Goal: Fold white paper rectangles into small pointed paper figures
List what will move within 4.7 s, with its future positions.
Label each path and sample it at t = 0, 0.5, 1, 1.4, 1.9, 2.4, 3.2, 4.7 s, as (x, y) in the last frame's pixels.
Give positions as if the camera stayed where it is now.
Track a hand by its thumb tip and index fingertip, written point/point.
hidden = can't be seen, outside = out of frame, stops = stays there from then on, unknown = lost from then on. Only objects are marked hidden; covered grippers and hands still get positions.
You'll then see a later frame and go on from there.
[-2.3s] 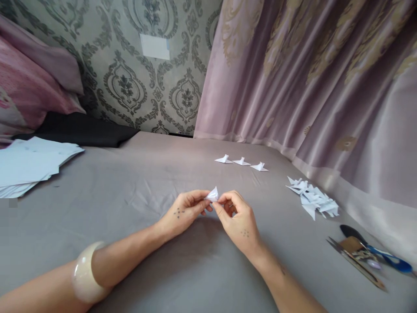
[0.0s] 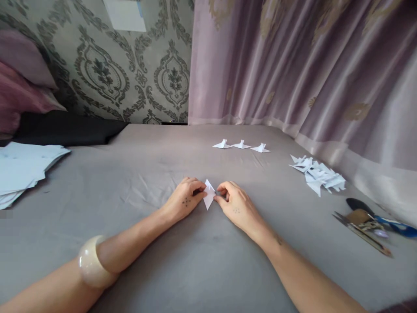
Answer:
left hand: (205, 192)/(207, 196) (210, 192)/(207, 198) (212, 192)/(210, 196) (209, 191)/(209, 197) (211, 191)/(210, 199) (212, 192)/(213, 198) (212, 191)/(214, 197) (215, 192)/(215, 196)
right hand: (217, 197)/(217, 194) (218, 193)/(216, 198) (217, 193)/(215, 192) (214, 194)/(213, 194) (213, 187)/(213, 194) (211, 187)/(213, 193) (213, 191)/(215, 194) (219, 193)/(222, 195)

